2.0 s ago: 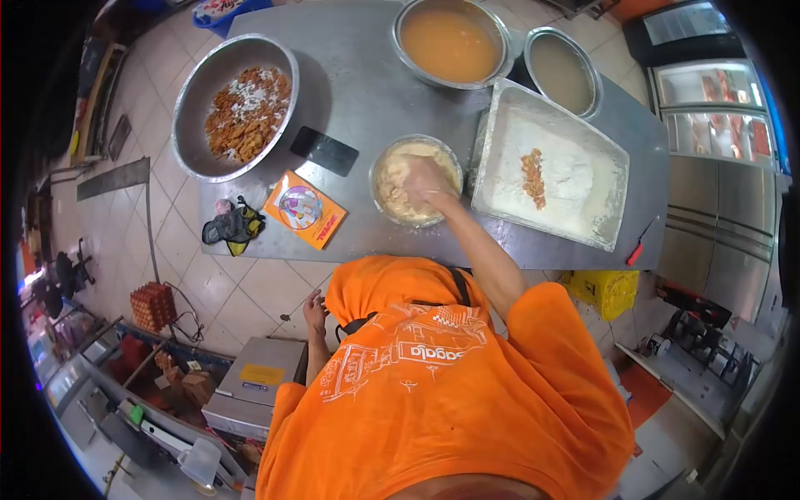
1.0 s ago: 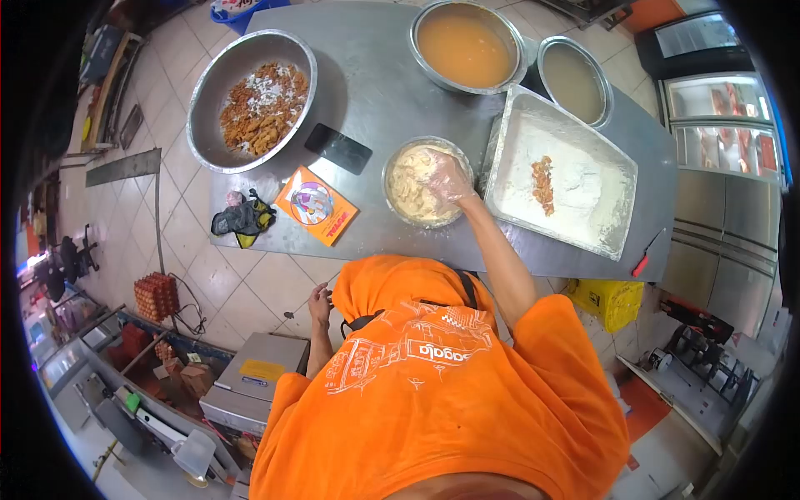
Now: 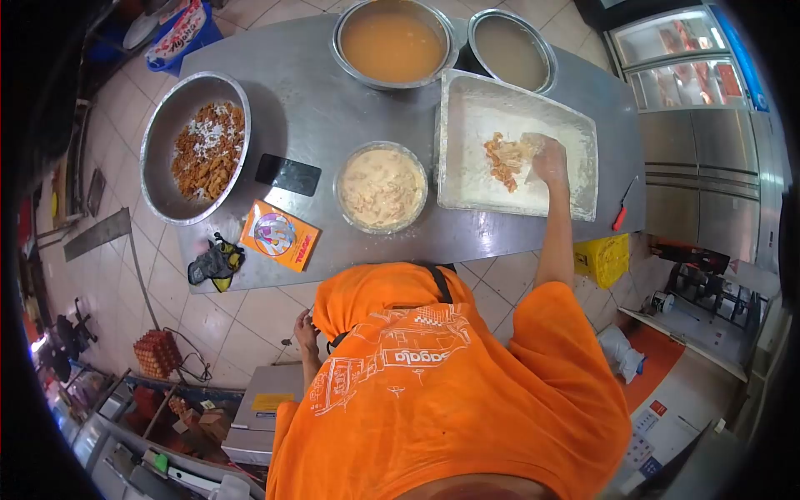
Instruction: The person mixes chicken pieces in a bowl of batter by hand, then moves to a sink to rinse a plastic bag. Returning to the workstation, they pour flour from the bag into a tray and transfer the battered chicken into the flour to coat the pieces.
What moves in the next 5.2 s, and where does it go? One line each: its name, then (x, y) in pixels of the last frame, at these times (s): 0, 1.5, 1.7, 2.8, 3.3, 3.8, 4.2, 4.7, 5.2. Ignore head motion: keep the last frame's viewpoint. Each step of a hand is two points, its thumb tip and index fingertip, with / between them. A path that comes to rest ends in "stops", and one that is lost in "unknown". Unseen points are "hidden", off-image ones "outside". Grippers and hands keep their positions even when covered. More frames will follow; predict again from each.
handful of battered chicken pieces: (518, 152) (497, 156) (497, 156) (497, 156) (497, 156) (497, 156) (497, 156) (497, 156) hidden
handful of battered chicken pieces: hidden hidden hidden hidden hidden hidden (371, 192) (391, 183) (501, 149)
right hand: (541, 149)/(533, 135) (391, 182)/(384, 173) (398, 177)/(392, 165) (385, 187)/(379, 173) (380, 183)/(371, 168) (367, 194)/(357, 184) (370, 196)/(362, 177) (376, 186)/(371, 162) (501, 150)/(502, 132)

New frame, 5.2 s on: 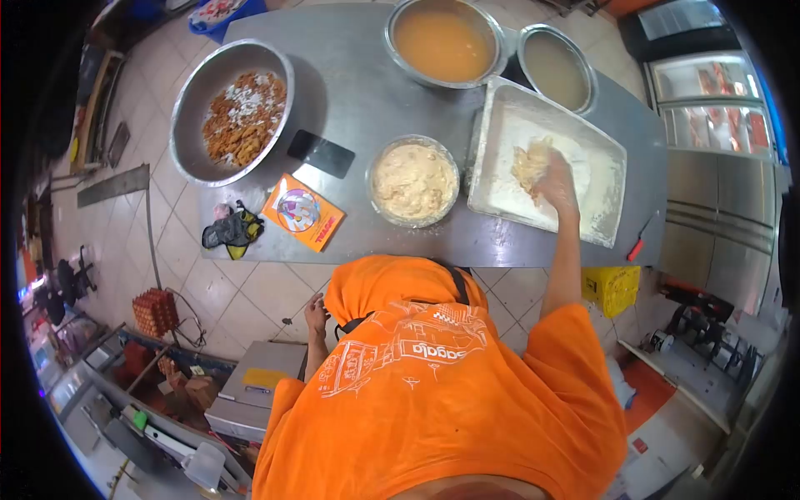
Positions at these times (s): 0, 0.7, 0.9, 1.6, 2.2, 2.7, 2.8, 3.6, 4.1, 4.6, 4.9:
left hand: (319, 297)/(320, 290) (317, 292)/(318, 285) (317, 292)/(318, 286) (355, 247)/(350, 238) (416, 213)/(426, 205) (423, 227)/(427, 221) (424, 231)/(428, 225) (370, 209)/(368, 198) (378, 207)/(369, 196) (378, 208)/(374, 197) (379, 207)/(377, 200)
right hand: (536, 163)/(539, 146) (560, 161)/(559, 152) (559, 156)/(560, 149) (412, 179)/(423, 161) (415, 167)/(423, 161) (406, 181)/(413, 169) (407, 183)/(415, 170) (412, 177)/(417, 162) (413, 181)/(421, 168) (405, 177)/(401, 166) (396, 196)/(390, 174)

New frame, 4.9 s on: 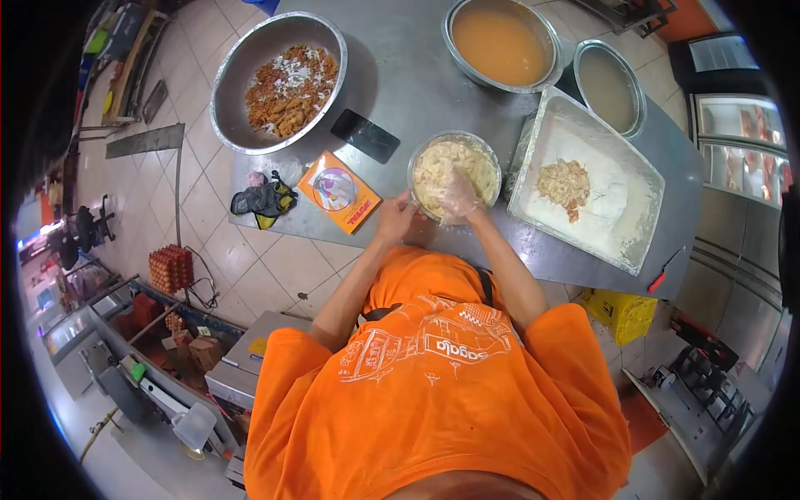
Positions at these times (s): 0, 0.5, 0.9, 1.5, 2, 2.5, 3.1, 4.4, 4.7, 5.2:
handful of battered chicken pieces: hidden hidden hidden hidden hidden (474, 186) (476, 181) (582, 184) stops
right hand: (435, 190)/(433, 166) (443, 185)/(440, 177) (449, 180)/(452, 171) (444, 190)/(442, 179) (449, 187)/(454, 168) (459, 182)/(465, 169) (456, 178)/(462, 162) (595, 183)/(600, 178) (595, 185)/(604, 178) (600, 182)/(608, 175)

